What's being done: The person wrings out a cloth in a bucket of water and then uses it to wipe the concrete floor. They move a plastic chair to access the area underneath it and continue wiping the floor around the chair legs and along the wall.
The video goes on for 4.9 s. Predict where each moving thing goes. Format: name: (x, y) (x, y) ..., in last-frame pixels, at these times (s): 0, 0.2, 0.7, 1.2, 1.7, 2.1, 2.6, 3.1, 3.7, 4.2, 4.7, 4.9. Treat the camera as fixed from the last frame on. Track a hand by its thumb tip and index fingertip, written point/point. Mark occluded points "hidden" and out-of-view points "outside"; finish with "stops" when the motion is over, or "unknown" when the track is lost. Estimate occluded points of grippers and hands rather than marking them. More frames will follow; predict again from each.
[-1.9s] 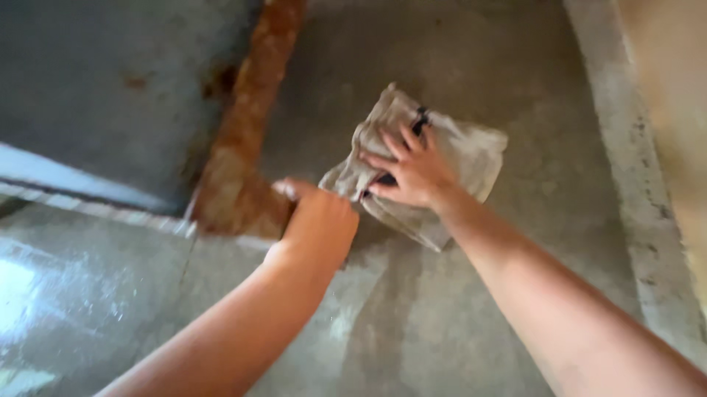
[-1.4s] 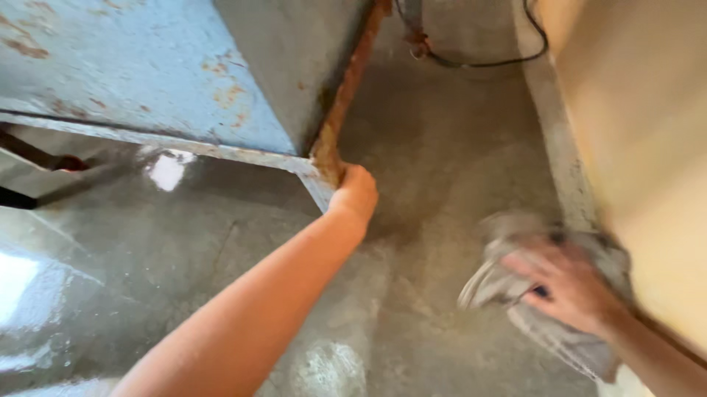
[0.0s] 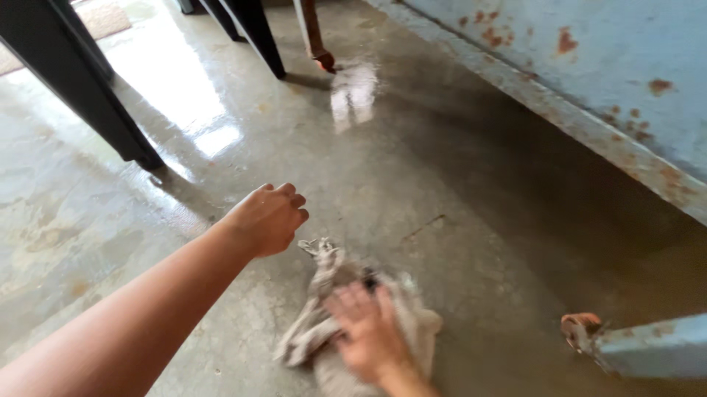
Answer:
beige cloth with dark stripe: (359, 325) (475, 282) (485, 152) (262, 190) (281, 326) (446, 273) (466, 269) (344, 199) (196, 248) outside (240, 286) (184, 289)
left hand: (285, 231)/(292, 220) (273, 223)/(282, 209) (279, 244)/(268, 212) (228, 221)/(223, 210) (134, 221)/(134, 217) (202, 156)/(202, 137) (193, 163)/(205, 144) (216, 183)/(220, 183) (265, 159)/(270, 165) (218, 202)/(235, 185) (227, 230)/(263, 208) (210, 235)/(244, 217)
right hand: (331, 338)/(331, 295) (446, 257)/(475, 238) (443, 132)/(471, 116) (220, 203)/(208, 174) (258, 355)/(232, 328) (400, 271)/(441, 235) (421, 260)/(465, 226) (298, 182)/(328, 155) (150, 270)/(146, 240) outside (187, 265)/(219, 243) (142, 317)/(130, 297)

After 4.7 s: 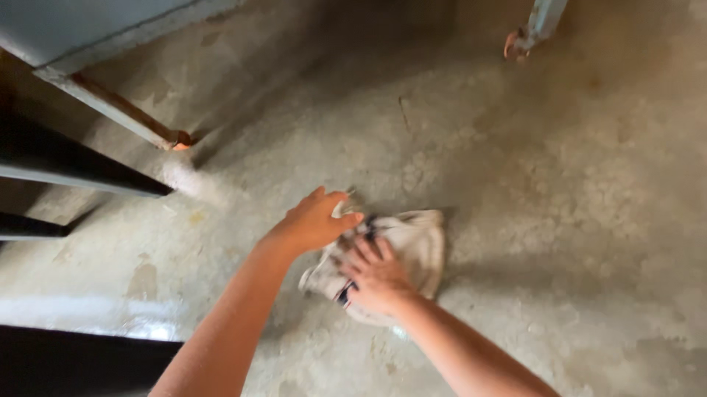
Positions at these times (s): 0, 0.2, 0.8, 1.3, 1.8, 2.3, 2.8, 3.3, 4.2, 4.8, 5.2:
beige cloth with dark stripe: (378, 265) (356, 316) (635, 277) (601, 219) (618, 155) outside (648, 12) outside (699, 99) (637, 131) outside
left hand: (357, 220)/(341, 198) (355, 234)/(339, 218) (434, 244)/(419, 221) (500, 196)/(482, 179) (607, 121)/(582, 104) (619, 61)/(585, 47) (610, 64)/(588, 53) (620, 70)/(602, 56) (616, 105)/(594, 78) (628, 131)/(620, 82) (608, 155)/(617, 116)
right hand: (348, 292)/(338, 262) (375, 345)/(351, 354) (656, 253)/(613, 258) (696, 164)/(704, 144) (563, 162)/(570, 133) outside (606, 20)/(616, 1) outside (647, 89)/(676, 72) (596, 148)/(589, 128) outside

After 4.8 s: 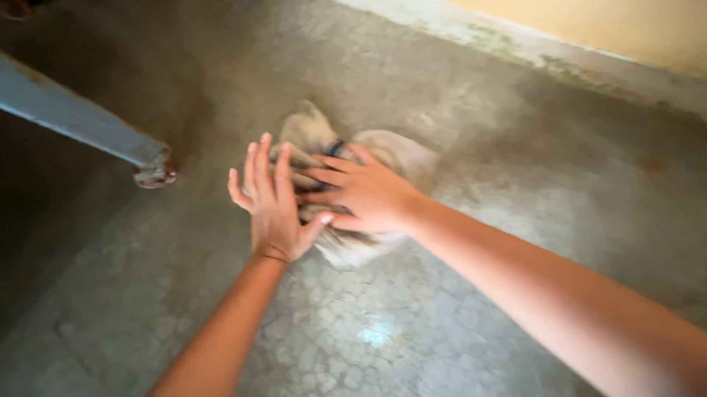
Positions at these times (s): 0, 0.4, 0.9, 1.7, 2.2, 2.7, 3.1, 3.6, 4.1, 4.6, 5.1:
beige cloth with dark stripe: (353, 185) (584, 168) outside outside outside (678, 312) outside outside outside outside outside
left hand: (338, 210)/(285, 146) (351, 225)/(325, 170) (410, 246)/(392, 205) (513, 190)/(463, 153) (506, 222)/(474, 173) (578, 201)/(528, 170) outside outside outside outside (546, 313)/(527, 250)
right hand: (333, 225)/(311, 202) (540, 197)/(535, 153) outside (688, 210)/outside outside (603, 319)/(601, 269) outside outside unknown

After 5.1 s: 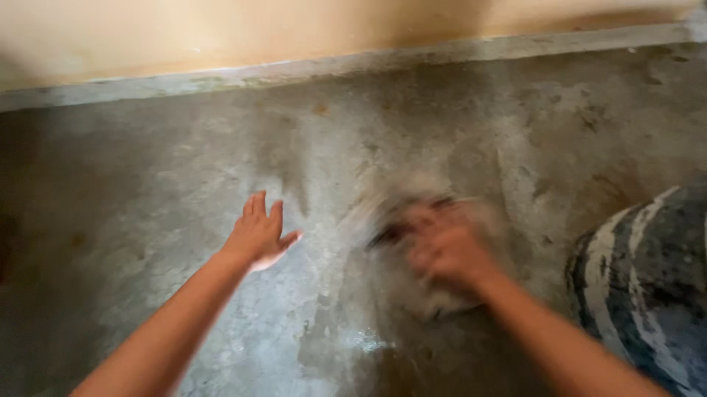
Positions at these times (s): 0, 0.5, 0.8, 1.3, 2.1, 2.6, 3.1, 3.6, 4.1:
beige cloth with dark stripe: (425, 243) (317, 367) (287, 279) (128, 268) outside outside outside outside outside
left hand: (300, 234)/(278, 202) (196, 323)/(185, 287) outside/(70, 377) outside outside outside unknown
right hand: (413, 262)/(408, 247) (297, 378)/(283, 341) (281, 282)/(274, 257) (94, 296)/(80, 266) outside outside outside outside outside

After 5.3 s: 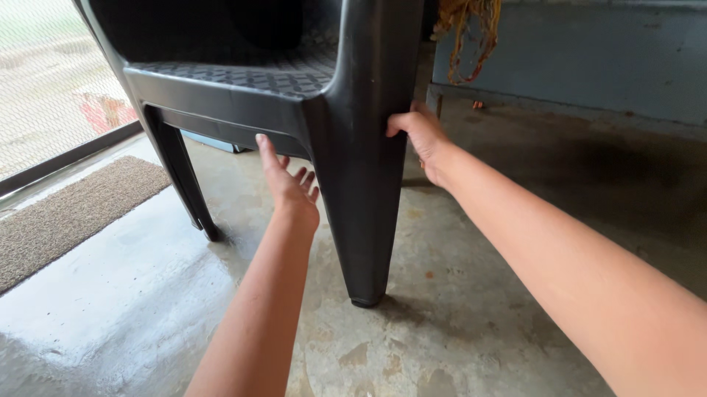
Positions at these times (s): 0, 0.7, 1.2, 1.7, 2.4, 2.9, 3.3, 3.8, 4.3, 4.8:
beige cloth with dark stripe: hidden outside outside outside outside outside outside outside outside (629, 340)
black plastic chair: (282, 88) (404, 93) outside hidden hidden hidden outside stops
left hand: (262, 139)/(284, 158) (364, 91)/(319, 186) (633, 134)/(495, 207) outside outside outside outside/(691, 291) (444, 318)/(435, 298) (406, 328)/(402, 312) (535, 370)/(520, 307)
right hand: (389, 129)/(389, 121) (578, 168)/(565, 168) outside unknown

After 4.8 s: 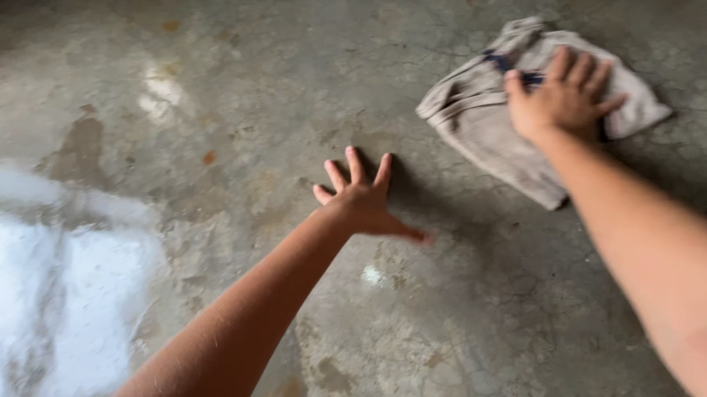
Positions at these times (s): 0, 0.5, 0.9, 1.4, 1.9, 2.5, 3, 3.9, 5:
beige cloth with dark stripe: (541, 110) (634, 213) (706, 388) outside outside outside outside outside outside
left hand: (422, 245)/(384, 147) (418, 257)/(406, 165) (404, 278)/(404, 210) (296, 327)/(282, 291) outside/(255, 389) outside outside outside outside
right hand: (509, 77)/(566, 48) (602, 171)/(691, 168) (666, 328)/outside (379, 347)/(423, 345) outside/(328, 368) outside (276, 355)/(280, 279) (125, 349)/(152, 273) outside

